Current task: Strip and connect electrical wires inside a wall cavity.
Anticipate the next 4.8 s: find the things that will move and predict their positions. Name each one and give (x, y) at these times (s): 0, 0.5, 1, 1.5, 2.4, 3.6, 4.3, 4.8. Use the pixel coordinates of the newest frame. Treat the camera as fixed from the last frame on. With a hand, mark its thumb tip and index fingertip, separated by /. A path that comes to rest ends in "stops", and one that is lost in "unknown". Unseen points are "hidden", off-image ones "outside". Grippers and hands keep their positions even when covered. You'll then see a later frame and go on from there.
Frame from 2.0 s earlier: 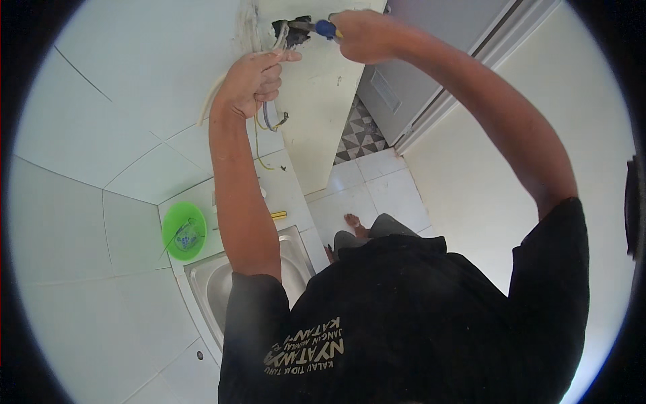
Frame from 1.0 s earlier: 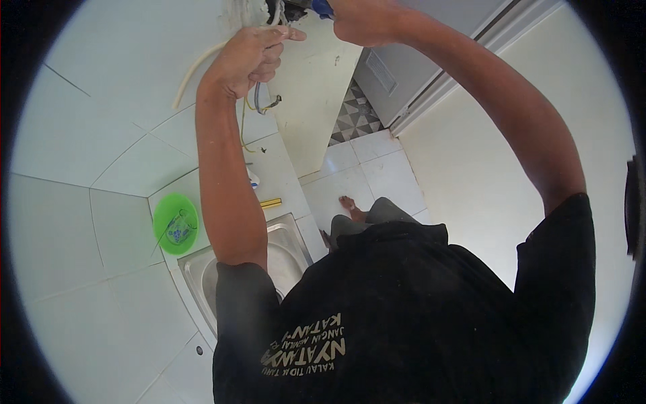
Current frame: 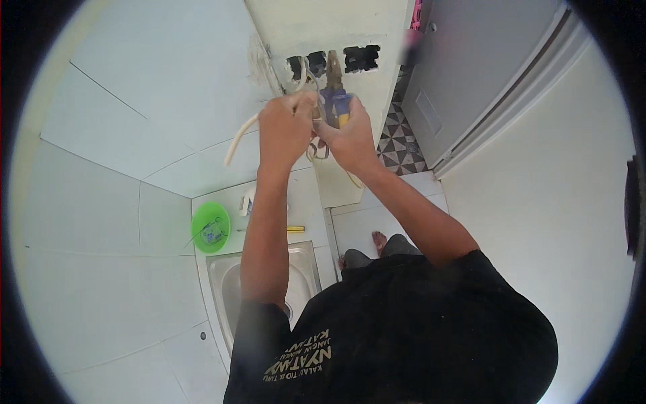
blue and yellow pliers: (336, 97) (366, 55) (375, 75) (391, 65) (401, 83) (327, 77) (327, 144) (352, 147)
white cable sheath: (248, 124) (281, 92) (293, 76) (287, 73) (270, 117) (297, 87) (270, 115) (270, 115)
bunch of yellow, blue and grey wires: (317, 136) (366, 111) (361, 79) (373, 76) (354, 82) stops
left hand: (316, 98)/(313, 98) (298, 96)/(296, 83) (274, 101)/(288, 77) (275, 97)/(292, 70) (318, 111)/(314, 106) (299, 98)/(297, 95) (306, 126)/(330, 127) (333, 134)/(359, 124)
right hand: (311, 123)/(330, 112) (350, 86)/(357, 71) (377, 89)/(385, 77) (388, 82)/(394, 72) (415, 106)/(395, 95) (342, 100)/(328, 95) (340, 177)/(346, 146) (367, 139)/(348, 169)

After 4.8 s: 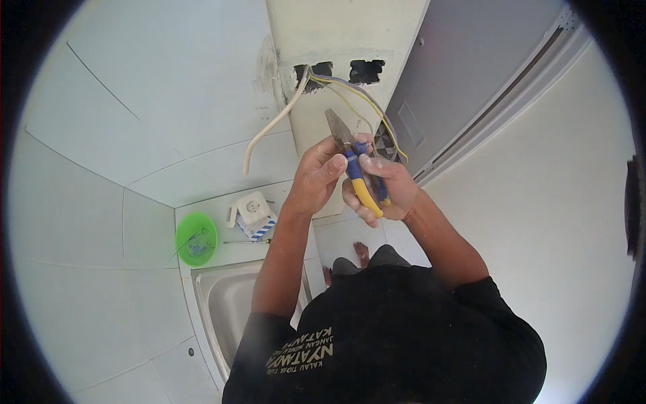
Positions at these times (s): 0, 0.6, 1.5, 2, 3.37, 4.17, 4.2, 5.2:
blue and yellow pliers: (356, 160) (359, 110) (380, 99) (352, 95) (377, 41) (344, 103) (344, 102) (334, 79)
white cable sheath: (275, 121) (275, 121) (275, 121) (275, 121) (275, 121) (264, 136) stops
bunch of yellow, blue and grey wires: (367, 103) (367, 103) (362, 115) (329, 122) (359, 68) (375, 75) stops
left hand: (341, 146)/(362, 137) (329, 112)/(324, 116) (343, 85)/(337, 89) (319, 92)/(316, 86) (330, 83)/(337, 74) (292, 100)/(297, 97) (295, 100)/(299, 96) (300, 109)/(299, 101)
right hand: (370, 152)/(351, 182) (363, 138)/(365, 138) (368, 115)/(361, 113) (317, 109)/(327, 102) (367, 61)/(383, 47) (347, 126)/(348, 132) (347, 124)/(349, 131) (347, 106)/(361, 103)

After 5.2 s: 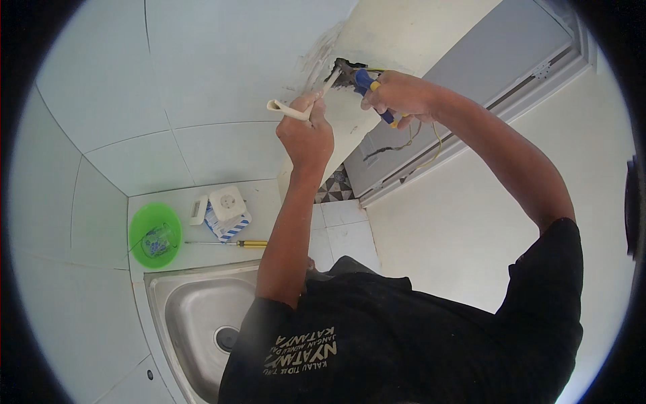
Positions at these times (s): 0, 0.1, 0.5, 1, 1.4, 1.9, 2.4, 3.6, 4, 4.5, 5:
blue and yellow pliers: (363, 82) (363, 81) (351, 87) (346, 93) (347, 91) (355, 87) (360, 77) (357, 77) (360, 81) (354, 86) (342, 92)
white cable sheath: (301, 113) (303, 115) (330, 127) (310, 120) (311, 122) (323, 120) (323, 76) (325, 101) (303, 106) (304, 116) (329, 114)
left hand: (317, 101)/(318, 94) (319, 103)/(320, 94) (327, 115)/(330, 105) (301, 119)/(307, 106) (298, 117)/(307, 104) (311, 115)/(312, 105) (329, 86)/(324, 100) (332, 98)/(330, 111) (322, 92)/(331, 103) (317, 89)/(326, 97) (318, 93)/(313, 106)
right hand: (374, 109)/(378, 110) (374, 107)/(379, 110) (367, 115)/(367, 114) (354, 121)/(365, 113) (362, 121)/(366, 114) (362, 105)/(372, 103) (356, 97)/(376, 102) (352, 95)/(369, 94) (356, 98)/(375, 92) (351, 110)/(368, 112) (346, 112)/(355, 107)

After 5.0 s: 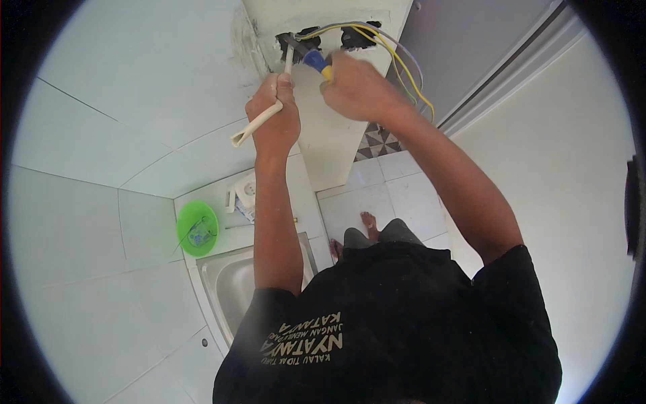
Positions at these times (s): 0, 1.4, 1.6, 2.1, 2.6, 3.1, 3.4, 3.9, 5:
blue and yellow pliers: (315, 61) (313, 64) (310, 66) (312, 60) (311, 38) (315, 64) (310, 68) (307, 41) (337, 101)
white cable sheath: (274, 108) (299, 116) (305, 112) (302, 117) (332, 116) (302, 122) (289, 115) (320, 119) (257, 224)
left hand: (283, 76)/(289, 87) (280, 92)/(277, 90) (292, 90)/(285, 94) (293, 88)/(288, 94) (309, 92)/(302, 91) (292, 93)/(288, 94) (289, 85)/(289, 91) (304, 95)/(297, 94) (272, 190)/(286, 191)
right hand: (324, 82)/(340, 71) (313, 86)/(329, 84) (308, 89)/(324, 87) (314, 76)/(336, 75) (317, 59)/(340, 61) (311, 81)/(329, 81) (307, 85)/(323, 85) (312, 59)/(343, 59) (323, 121)/(333, 118)

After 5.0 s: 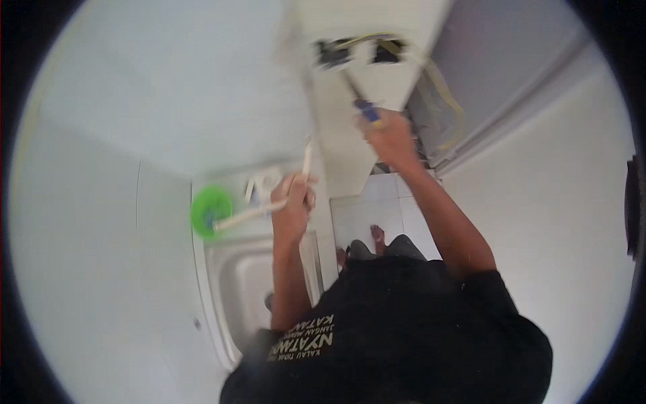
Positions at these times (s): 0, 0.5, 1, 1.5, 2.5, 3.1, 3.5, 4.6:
blue and yellow pliers: (365, 107) (377, 204) (388, 220) (414, 202) (426, 196) (425, 194) (424, 137) (384, 128)
white cable sheath: (277, 205) (260, 240) (270, 221) (270, 202) stops
bunch of yellow, blue and grey wires: (420, 59) (420, 59) (420, 59) (420, 59) (351, 117) (357, 115) (359, 117) (353, 103)
left hand: (295, 179)/(307, 183) (288, 231)/(292, 235) (293, 212)/(282, 212) (343, 152)/(333, 150) (358, 46)/(344, 53) (349, 50)/(339, 51) (355, 57)/(343, 50) (343, 114)/(345, 113)
right hand: (350, 123)/(360, 123) (373, 217)/(382, 223) (385, 229)/(394, 235) (408, 211)/(415, 218) (418, 201)/(418, 210) (418, 199)/(419, 206) (421, 147)/(432, 126) (365, 134)/(368, 138)

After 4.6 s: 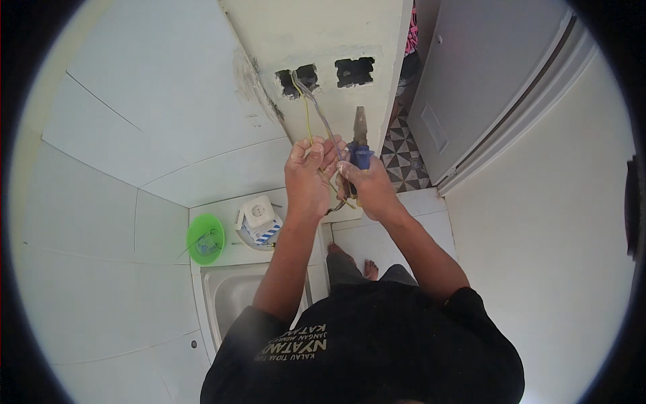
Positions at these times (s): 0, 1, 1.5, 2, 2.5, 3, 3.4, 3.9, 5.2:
blue and yellow pliers: (359, 155) (400, 148) (415, 145) (383, 158) (389, 166) (392, 168) (399, 177) (401, 188) (388, 200)
bunch of yellow, blue and grey wires: (324, 131) (348, 123) (352, 119) (344, 129) (342, 135) (344, 143) (352, 148) (350, 151) (333, 153)
left hand: (316, 144)/(318, 142) (263, 172)/(271, 173) (252, 160)/(260, 165) (289, 186)/(260, 181) (344, 176)/(343, 175) (329, 185)/(333, 179) (364, 221)/(364, 215) (376, 227)/(374, 233) (345, 232)/(341, 226)
right hand: (340, 163)/(343, 167) (379, 158)/(385, 159) (401, 162)/(393, 147) (370, 167)/(362, 165) (368, 177)/(372, 171) (370, 182)/(371, 170) (379, 189)/(379, 181) (378, 202)/(381, 193) (361, 212)/(367, 201)

